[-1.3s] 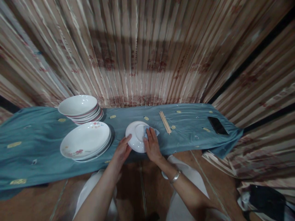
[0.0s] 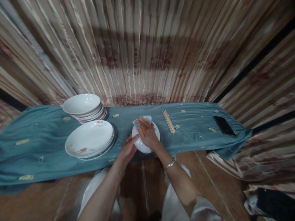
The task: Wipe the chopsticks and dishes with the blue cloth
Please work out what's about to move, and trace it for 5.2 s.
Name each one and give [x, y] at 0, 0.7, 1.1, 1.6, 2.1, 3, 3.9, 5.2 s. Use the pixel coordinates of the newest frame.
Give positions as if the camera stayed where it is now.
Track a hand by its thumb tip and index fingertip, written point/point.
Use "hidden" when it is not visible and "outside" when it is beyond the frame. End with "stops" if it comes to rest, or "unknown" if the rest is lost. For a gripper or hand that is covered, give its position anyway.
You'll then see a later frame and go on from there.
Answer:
blue cloth: [143, 121] [152, 127] [157, 134] [148, 141] [142, 137] [140, 125] [155, 129] [143, 121]
left hand: [140, 135]/[141, 132] [138, 135]/[139, 132] [135, 134]/[137, 131] [134, 134]/[137, 132] [129, 131]/[135, 132] [137, 132]/[138, 132] [137, 132]/[138, 133] [139, 135]/[139, 137]
right hand: [139, 128]/[135, 122] [153, 127]/[151, 123] [150, 142]/[154, 130] [140, 158]/[140, 143] [135, 152]/[130, 143] [138, 132]/[133, 127] [152, 132]/[149, 125] [140, 121]/[136, 121]

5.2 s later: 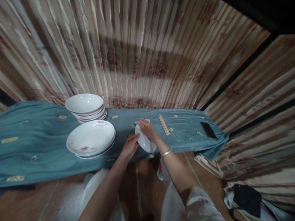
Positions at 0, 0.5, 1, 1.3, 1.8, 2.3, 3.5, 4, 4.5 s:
small plain white plate: [145, 138] [145, 137] [145, 136] [144, 135] [145, 130] [144, 131] [146, 132] [147, 126] [149, 123]
blue cloth: [143, 123] [151, 130] [154, 144] [148, 144] [146, 144] [154, 143] [156, 146] [157, 138] [160, 133]
left hand: [141, 134]/[141, 137] [141, 134]/[141, 137] [141, 135]/[141, 136] [140, 134]/[142, 134] [145, 139]/[147, 139] [150, 143]/[153, 138] [136, 137]/[133, 132] [143, 132]/[140, 127] [146, 128]/[142, 124]
right hand: [140, 123]/[136, 123] [150, 128]/[149, 126] [147, 147]/[154, 139] [141, 153]/[148, 140] [144, 150]/[147, 135] [156, 135]/[152, 133] [157, 136]/[159, 142] [156, 128]/[156, 128] [159, 126]/[158, 126]

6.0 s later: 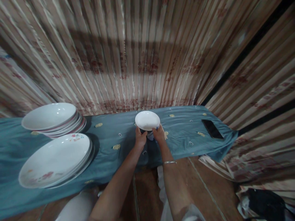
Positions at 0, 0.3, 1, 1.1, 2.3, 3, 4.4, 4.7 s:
blue cloth: [150, 136] [150, 136] [136, 143] [132, 145] [89, 148] [140, 142] [147, 139] [146, 138]
white plate with floral pattern: [55, 160] [55, 160] [55, 160] [55, 160] [55, 159] [111, 146] [123, 143] [124, 143]
left hand: [147, 131]/[141, 123] [144, 133]/[136, 124] [95, 161]/[87, 144] [83, 163]/[72, 145] [36, 178]/[20, 166] [97, 166]/[82, 147] [117, 153]/[107, 140] [118, 153]/[107, 140]
right hand: [153, 128]/[157, 122] [153, 129]/[159, 124] [135, 140]/[137, 136] [131, 142]/[132, 138] [89, 149]/[93, 146] [134, 140]/[135, 143] [149, 130]/[149, 130] [144, 131]/[145, 130]

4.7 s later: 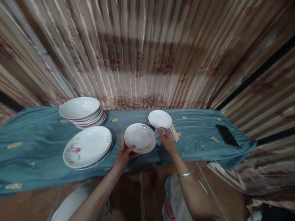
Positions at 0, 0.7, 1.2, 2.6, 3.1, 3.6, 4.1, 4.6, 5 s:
blue cloth: [159, 136] [145, 144] [138, 146] [146, 136] [140, 149] [134, 144] [135, 137] [143, 139] [139, 146]
right hand: [158, 129]/[158, 128] [150, 141]/[146, 138] [145, 151]/[136, 144] [144, 144]/[145, 136] [145, 151]/[140, 150] [137, 150]/[129, 147] [138, 138]/[134, 132] [147, 142]/[143, 136] [143, 150]/[139, 146]

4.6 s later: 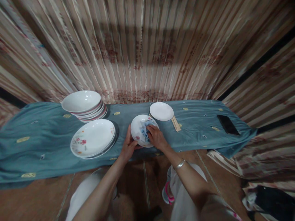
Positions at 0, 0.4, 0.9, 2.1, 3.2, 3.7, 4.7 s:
blue cloth: [146, 130] [142, 137] [136, 133] [153, 129] [142, 146] [134, 132] [150, 152]
white plate with floral pattern: [145, 131] [145, 130] [146, 130] [146, 137] stops
left hand: [140, 140]/[129, 126] [140, 139]/[129, 126] [140, 141]/[130, 126] [140, 146]/[130, 131] [139, 145]/[130, 129] stops
right hand: [149, 133]/[145, 128] [146, 140]/[142, 137] [138, 138]/[132, 133] [158, 129]/[158, 128] [144, 147]/[142, 151] [135, 135]/[131, 134] [152, 153]/[149, 154]

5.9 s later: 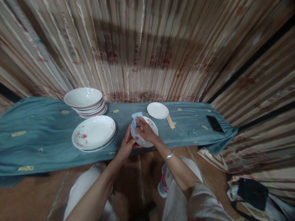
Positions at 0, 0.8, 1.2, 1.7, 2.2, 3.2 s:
blue cloth: [137, 120] [141, 143] [145, 141] [150, 129] [143, 126] [144, 141]
right hand: [137, 128]/[134, 120] [141, 142]/[137, 143] [149, 143]/[147, 145] [152, 132]/[149, 132] [145, 129]/[141, 125] [148, 143]/[145, 144]

